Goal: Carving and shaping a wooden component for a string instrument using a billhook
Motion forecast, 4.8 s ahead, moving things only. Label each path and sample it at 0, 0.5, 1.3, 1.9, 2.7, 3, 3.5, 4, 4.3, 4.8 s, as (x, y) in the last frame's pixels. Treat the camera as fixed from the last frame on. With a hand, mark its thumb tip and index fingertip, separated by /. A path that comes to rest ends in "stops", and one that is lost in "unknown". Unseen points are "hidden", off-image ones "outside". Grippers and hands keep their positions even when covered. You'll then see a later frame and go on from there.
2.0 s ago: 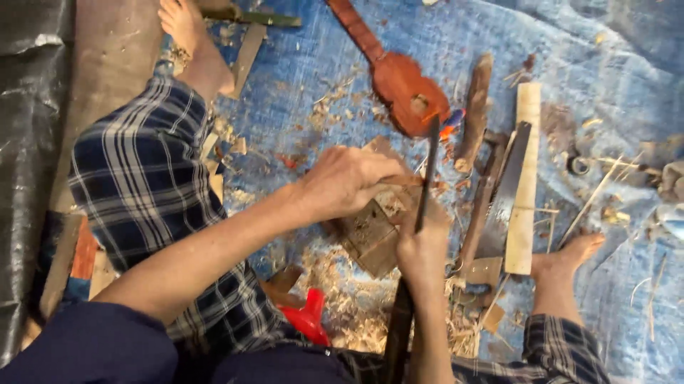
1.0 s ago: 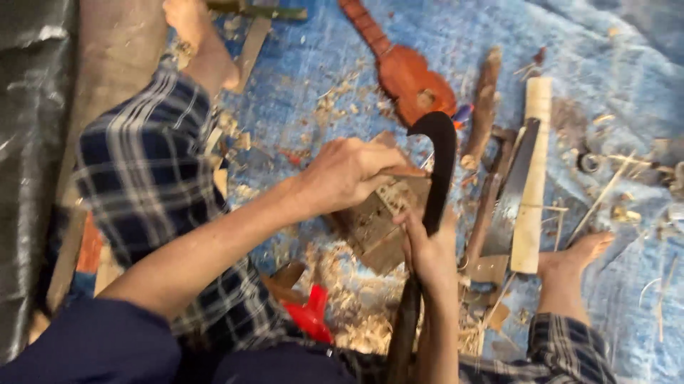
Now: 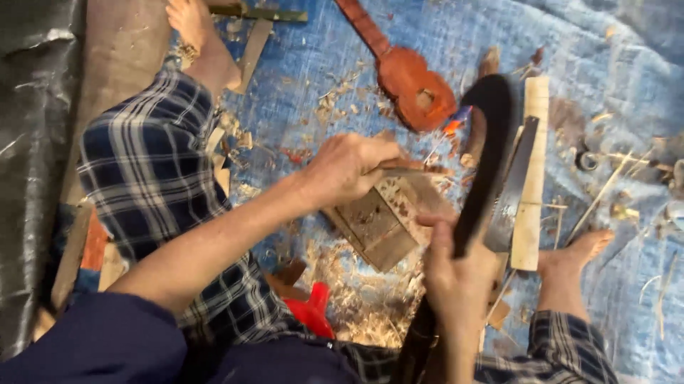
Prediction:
black billhook with long handle: (460, 247) (442, 245) (473, 247) (470, 246) (453, 245) (433, 242) (418, 223) (465, 244) (436, 232) (448, 229)
guitar-shaped brown wooden board: (404, 171) (441, 204) (374, 172) (376, 172) (381, 166) (393, 163) (403, 161) (407, 156) (414, 158) (418, 153)
left hand: (387, 162)/(401, 169) (376, 182)/(386, 190) (352, 200)/(364, 197) (352, 197)/(365, 192) (368, 176)/(368, 178) (381, 157)/(379, 158) (390, 156)/(401, 155) (383, 144)/(377, 154) (384, 151)/(389, 150) (401, 145)/(402, 141)
right hand: (436, 224)/(420, 224) (421, 228)/(405, 226) (451, 228)/(439, 224) (447, 226)/(437, 225) (437, 223)/(430, 218) (421, 221)/(417, 216) (403, 209)/(395, 219) (444, 224)/(434, 220) (417, 212)/(408, 212) (425, 206)/(405, 209)

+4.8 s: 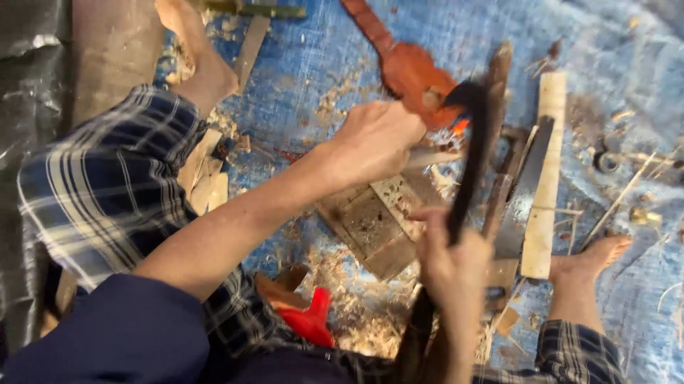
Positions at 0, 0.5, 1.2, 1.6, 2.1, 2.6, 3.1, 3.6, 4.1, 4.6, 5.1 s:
black billhook with long handle: (452, 240) (471, 253) (423, 222) (430, 224) (434, 226) (433, 223) (478, 250) (474, 246) (470, 249) (419, 237) (424, 238)
guitar-shaped brown wooden board: (420, 159) (416, 159) (414, 160) (419, 168) (422, 166) (425, 169) (406, 189) (399, 189) (402, 187) (411, 178) (415, 181)
left hand: (402, 151)/(403, 147) (398, 143)/(401, 151) (396, 155)/(396, 152) (402, 163)/(398, 158) (408, 165)/(406, 157) (405, 152)/(406, 154) (381, 188)/(388, 189) (375, 204)/(382, 201) (382, 189)/(387, 185) (382, 175)/(383, 173) (380, 177)/(380, 177)
right hand: (428, 216)/(407, 219) (453, 224)/(425, 225) (407, 210)/(394, 210) (417, 216)/(403, 213) (420, 210)/(401, 214) (419, 212)/(405, 215) (459, 233)/(440, 235) (457, 227)/(441, 229) (454, 227)/(437, 227) (403, 221)/(387, 224) (408, 222)/(391, 230)

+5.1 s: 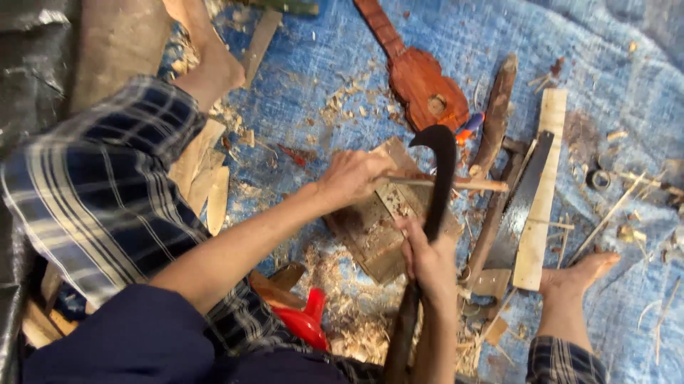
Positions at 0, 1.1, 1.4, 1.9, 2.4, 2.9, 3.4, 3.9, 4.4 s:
black billhook with long handle: (430, 239) (435, 229) (467, 240) (444, 246) (505, 265) (484, 260) (495, 265) (492, 256) (448, 242)
guitar-shaped brown wooden board: (422, 181) (425, 179) (419, 175) (424, 186) (413, 205) (412, 195) (429, 184) stops
left hand: (387, 175)/(388, 175) (388, 174)/(382, 172) (384, 172)/(387, 170) (389, 173)/(392, 182) (389, 209)/(398, 207) (374, 188)/(388, 198) (387, 179)/(392, 184) (389, 182)/(387, 184) (376, 176)/(395, 173)
right hand: (415, 222)/(397, 229) (418, 229)/(404, 224) (445, 215)/(426, 224) (417, 232)/(407, 231) (484, 241)/(469, 238) (462, 240)/(448, 240) (474, 240)/(452, 247) (475, 237)/(451, 242) (619, 263)/(606, 262)

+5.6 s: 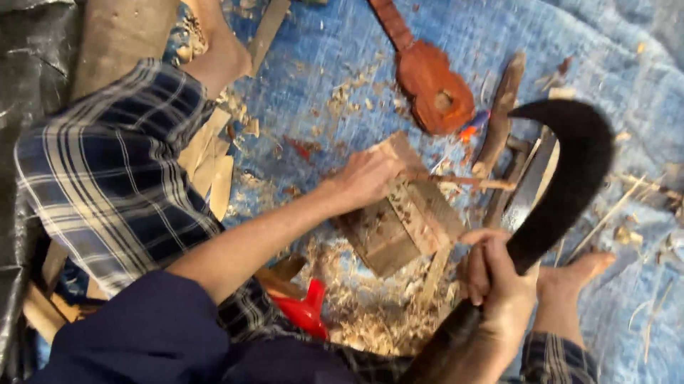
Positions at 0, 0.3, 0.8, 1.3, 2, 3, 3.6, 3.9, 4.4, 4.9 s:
black billhook with long handle: (518, 259) (429, 225) (491, 243) (447, 234) (464, 238) (454, 228) (435, 226) (426, 223) (432, 228) (476, 273)
guitar-shaped brown wooden board: (436, 179) (429, 175) (434, 175) (435, 178) (433, 174) (433, 170) (431, 171) (425, 172) (433, 177) (409, 205)
left hand: (390, 178)/(389, 179) (391, 173)/(389, 179) (373, 172)/(394, 171) (395, 174)/(396, 178) (379, 168)/(386, 173) (391, 170)/(384, 168) (396, 170)/(387, 171) (391, 166)/(394, 170) (397, 176)/(403, 174) (381, 222)/(391, 226)
right hand: (488, 235)/(465, 240) (410, 212)/(392, 215) (475, 228)/(445, 227) (426, 226)/(428, 229) (439, 224)/(428, 227) (435, 222)/(422, 226) (420, 210)/(405, 215) (598, 248)/(513, 246) (413, 213)/(403, 214) (452, 261)/(438, 261)

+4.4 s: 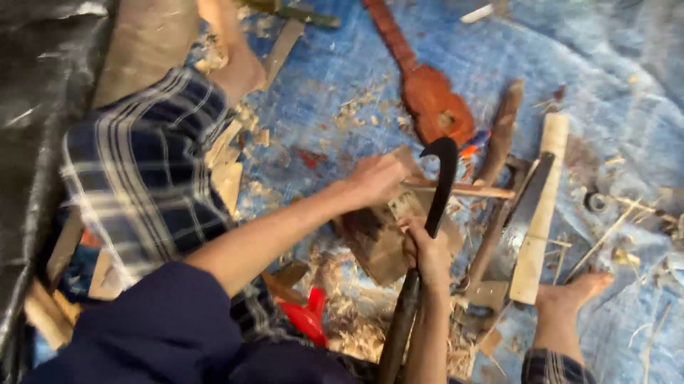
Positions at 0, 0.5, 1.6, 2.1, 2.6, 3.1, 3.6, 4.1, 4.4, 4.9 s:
black billhook with long handle: (430, 235) (473, 277) (429, 229) (414, 214) (408, 225) (444, 232) (460, 233) (484, 242) (431, 227) (430, 224)
guitar-shaped brown wooden board: (430, 187) (407, 213) (431, 176) (438, 172) (431, 174) stops
left hand: (395, 186)/(401, 184) (381, 230)/(390, 234) (400, 169)/(413, 160) (400, 163)/(418, 163) (402, 170)/(417, 162) (401, 171)/(408, 170) (396, 171)/(413, 162) (397, 168)/(401, 177) (398, 168)/(398, 172) (394, 170)/(401, 168)
right hand: (411, 221)/(401, 222) (449, 266)/(436, 266) (418, 222)/(411, 226) (405, 218)/(398, 214) (401, 216)/(398, 214) (423, 223)/(413, 220) (436, 222)/(425, 220) (454, 230)/(446, 228) (418, 210)/(401, 214) (414, 213)/(403, 216)

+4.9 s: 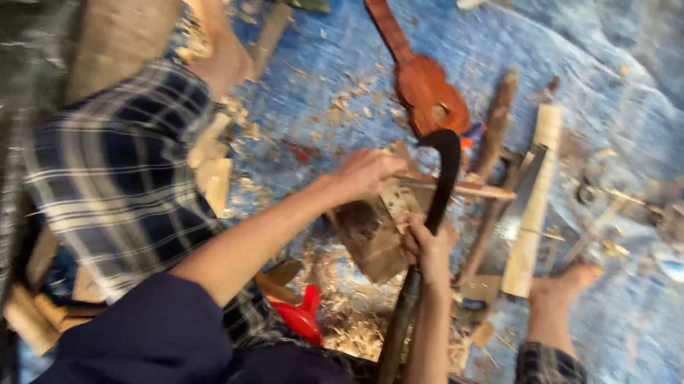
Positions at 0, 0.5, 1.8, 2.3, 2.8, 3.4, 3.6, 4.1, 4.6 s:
black billhook with long handle: (430, 231) (434, 229) (422, 227) (550, 305) (543, 305) (571, 339) (584, 365) (583, 381) (566, 366)
guitar-shaped brown wooden board: (430, 183) (434, 179) (424, 181) (419, 211) (404, 215) (402, 215) (401, 213) (404, 216) (406, 226)
left hand: (393, 176)/(400, 174) (394, 174)/(409, 167) (387, 174)/(408, 170) (398, 223)/(410, 220) (359, 225)/(389, 224) (339, 179)/(345, 176) (354, 177)/(348, 158) (349, 192)/(347, 177) (370, 202)/(368, 193)
right hand: (413, 220)/(402, 222) (419, 215)/(406, 216) (412, 219)/(401, 212) (536, 286)/(525, 281) (533, 284)/(534, 270) (561, 312)/(548, 301) (573, 337)/(561, 326) (572, 357)/(561, 342) (557, 343)/(546, 331)

